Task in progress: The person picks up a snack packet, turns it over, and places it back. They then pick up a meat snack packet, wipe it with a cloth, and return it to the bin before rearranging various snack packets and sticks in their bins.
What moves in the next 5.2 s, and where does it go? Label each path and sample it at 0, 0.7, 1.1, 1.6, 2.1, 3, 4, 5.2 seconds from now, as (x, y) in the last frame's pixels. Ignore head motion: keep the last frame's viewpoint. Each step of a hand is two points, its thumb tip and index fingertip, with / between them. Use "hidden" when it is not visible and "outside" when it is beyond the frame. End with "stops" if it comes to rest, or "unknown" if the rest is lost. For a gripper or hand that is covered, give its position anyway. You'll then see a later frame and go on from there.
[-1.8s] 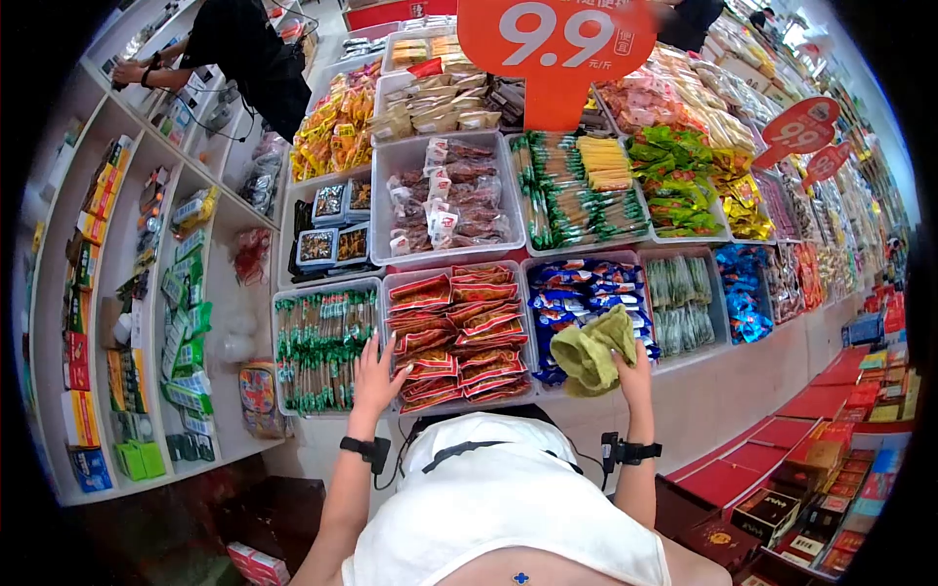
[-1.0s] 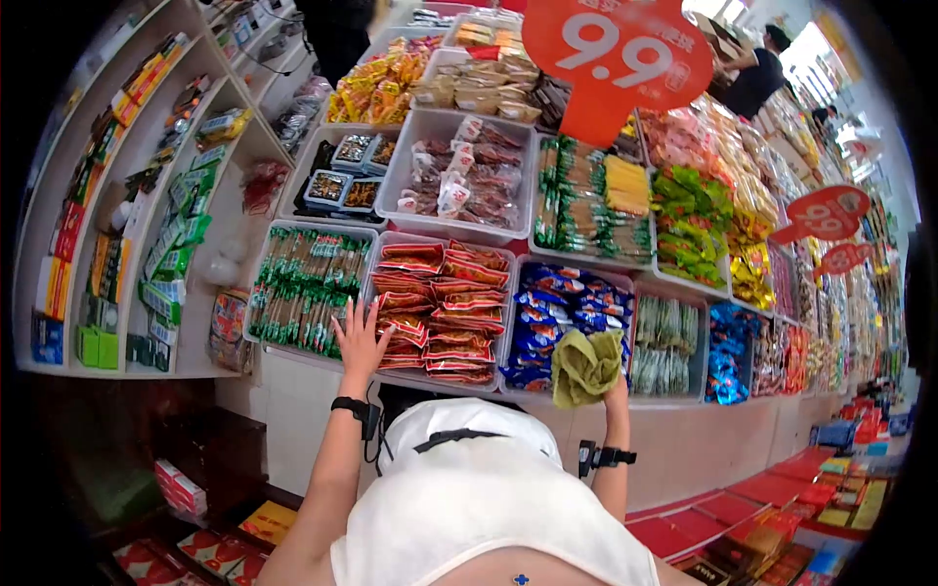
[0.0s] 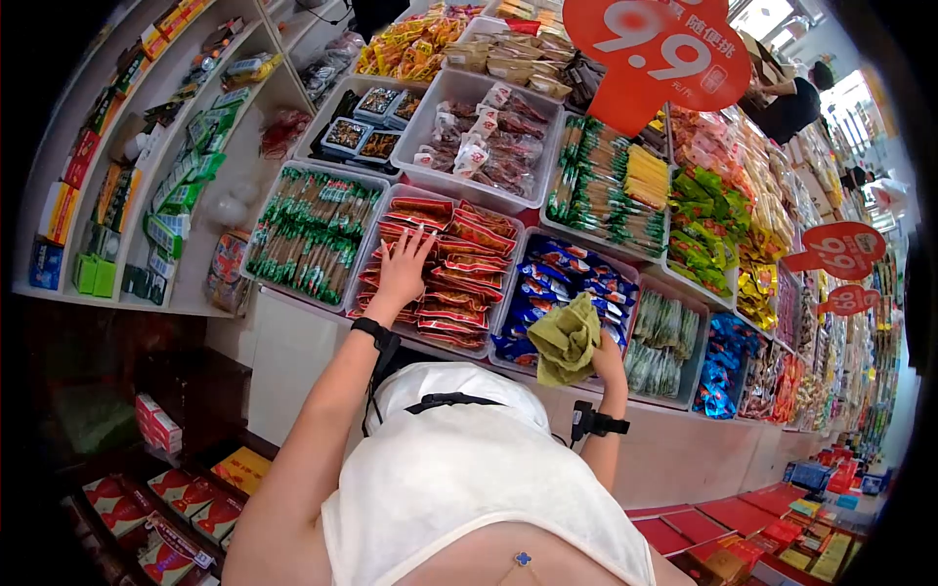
olive-green cleaning cloth: (566, 340) (566, 339) (565, 339) (555, 326) (493, 311) (394, 275) stops
left hand: (416, 271)/(429, 234) (467, 242)/(449, 208) (463, 240)/(450, 206) (446, 284)/(452, 242) (331, 290)/(315, 253) (263, 254)/(263, 229) (294, 234)/(306, 220) (317, 255)/(329, 231)
right hand: (581, 339)/(591, 330) (583, 343)/(591, 334) (581, 337)/(590, 330) (583, 334)/(584, 314) (521, 310)/(523, 290) (414, 278)/(419, 256) (405, 277)/(419, 261) (320, 276)/(326, 246)

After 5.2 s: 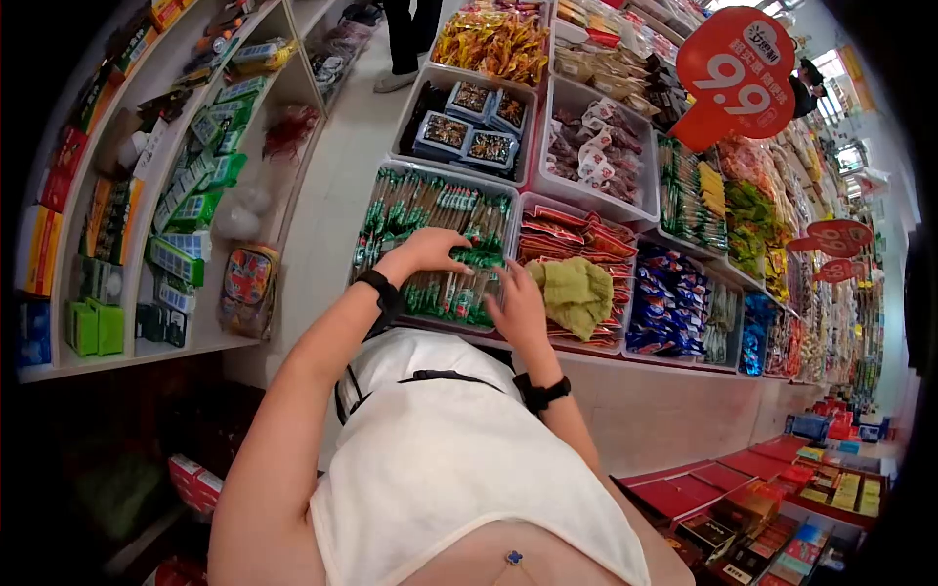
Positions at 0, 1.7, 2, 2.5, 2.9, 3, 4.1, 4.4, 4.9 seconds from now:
left hand: (468, 274)/(468, 245) (504, 278)/(498, 263) (501, 274)/(497, 258) (501, 276)/(492, 262) (501, 276)/(495, 260) (501, 276)/(495, 260) (357, 259)/(347, 243) (364, 270)/(342, 248) (367, 272)/(350, 258)
right hand: (491, 299)/(500, 266) outside outside outside outside outside (557, 296)/(576, 266) stops

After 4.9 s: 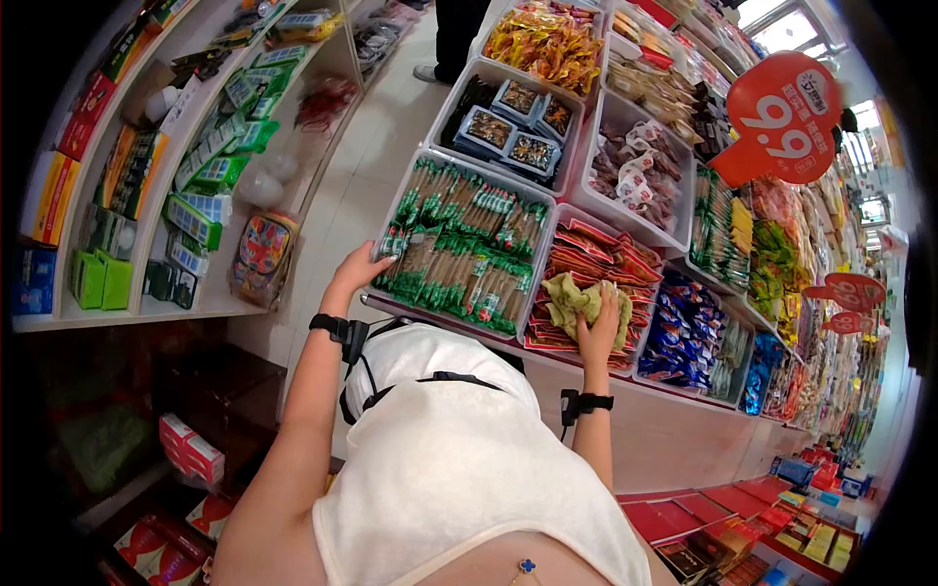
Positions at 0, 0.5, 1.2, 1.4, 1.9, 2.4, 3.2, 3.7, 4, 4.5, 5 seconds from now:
left hand: (393, 261)/(376, 244) (406, 233)/(384, 214) (441, 247)/(428, 207) (453, 265)/(448, 224) (482, 252)/(482, 238) (484, 253)/(475, 245) (480, 254)/(470, 249) (479, 256)/(470, 251) (479, 252)/(472, 251) (478, 253)/(470, 246) (475, 227)/(472, 220)
right hand: (581, 314)/(603, 286) (580, 313)/(604, 285) (580, 314)/(602, 286) (579, 313)/(602, 284) (579, 313)/(602, 284) (552, 301)/(584, 263) (491, 256)/(489, 251) (490, 266)/(489, 260) (486, 269)/(488, 259) (484, 276)/(486, 257) (490, 274)/(492, 246)

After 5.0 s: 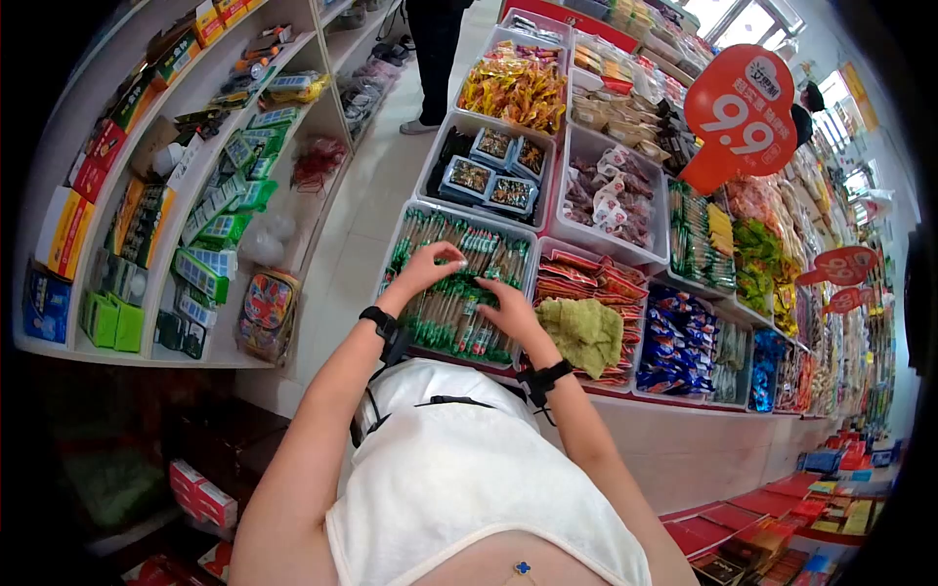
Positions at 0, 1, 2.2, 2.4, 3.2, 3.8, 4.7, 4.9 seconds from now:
left hand: (462, 265)/(459, 259) (431, 294)/(422, 264) (401, 313)/(408, 282) (422, 278)/(414, 256) (448, 288)/(448, 234) (483, 300)/(489, 288) (415, 305)/(405, 279) (431, 324)/(413, 274)
right hand: (479, 307)/(479, 281) (498, 311)/(504, 291) (526, 312)/(533, 302) (512, 333)/(524, 336) (496, 336)/(516, 331) (491, 335)/(505, 331) (503, 334)/(519, 337) (500, 334)/(513, 334)

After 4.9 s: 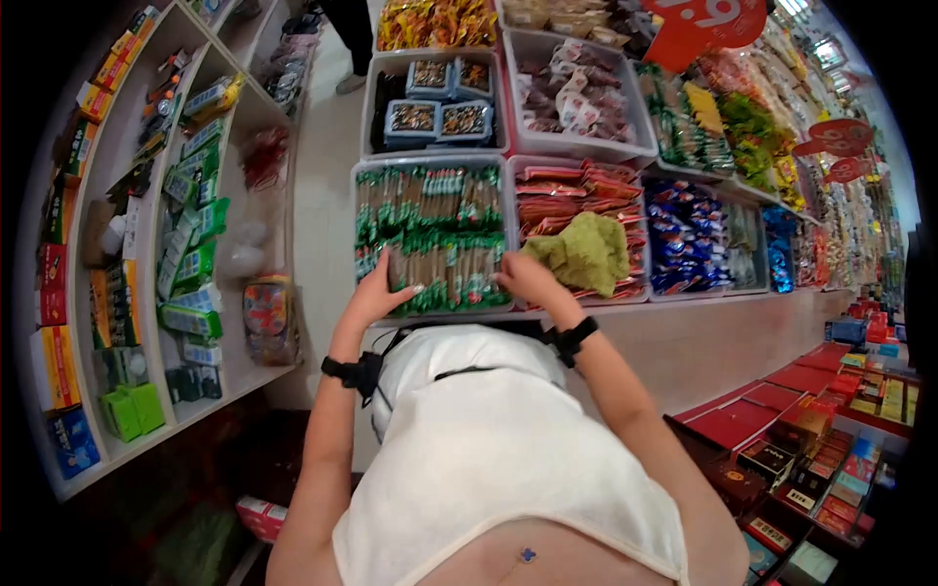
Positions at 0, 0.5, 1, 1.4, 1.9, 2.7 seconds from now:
olive-green cleaning cloth: (580, 252) (588, 239) (581, 244) (757, 354) (775, 367) (798, 266)
left hand: (417, 290)/(383, 244) (416, 290)/(385, 245) (424, 262)/(385, 244) (699, 302)/(705, 275) (714, 281)/(722, 257) (734, 283)/(739, 263)
right hand: (493, 277)/(507, 272) (568, 245)/(597, 211) (584, 252)/(600, 228) (764, 363)/(777, 349) (786, 368)/(792, 369) (809, 264)/(809, 258)

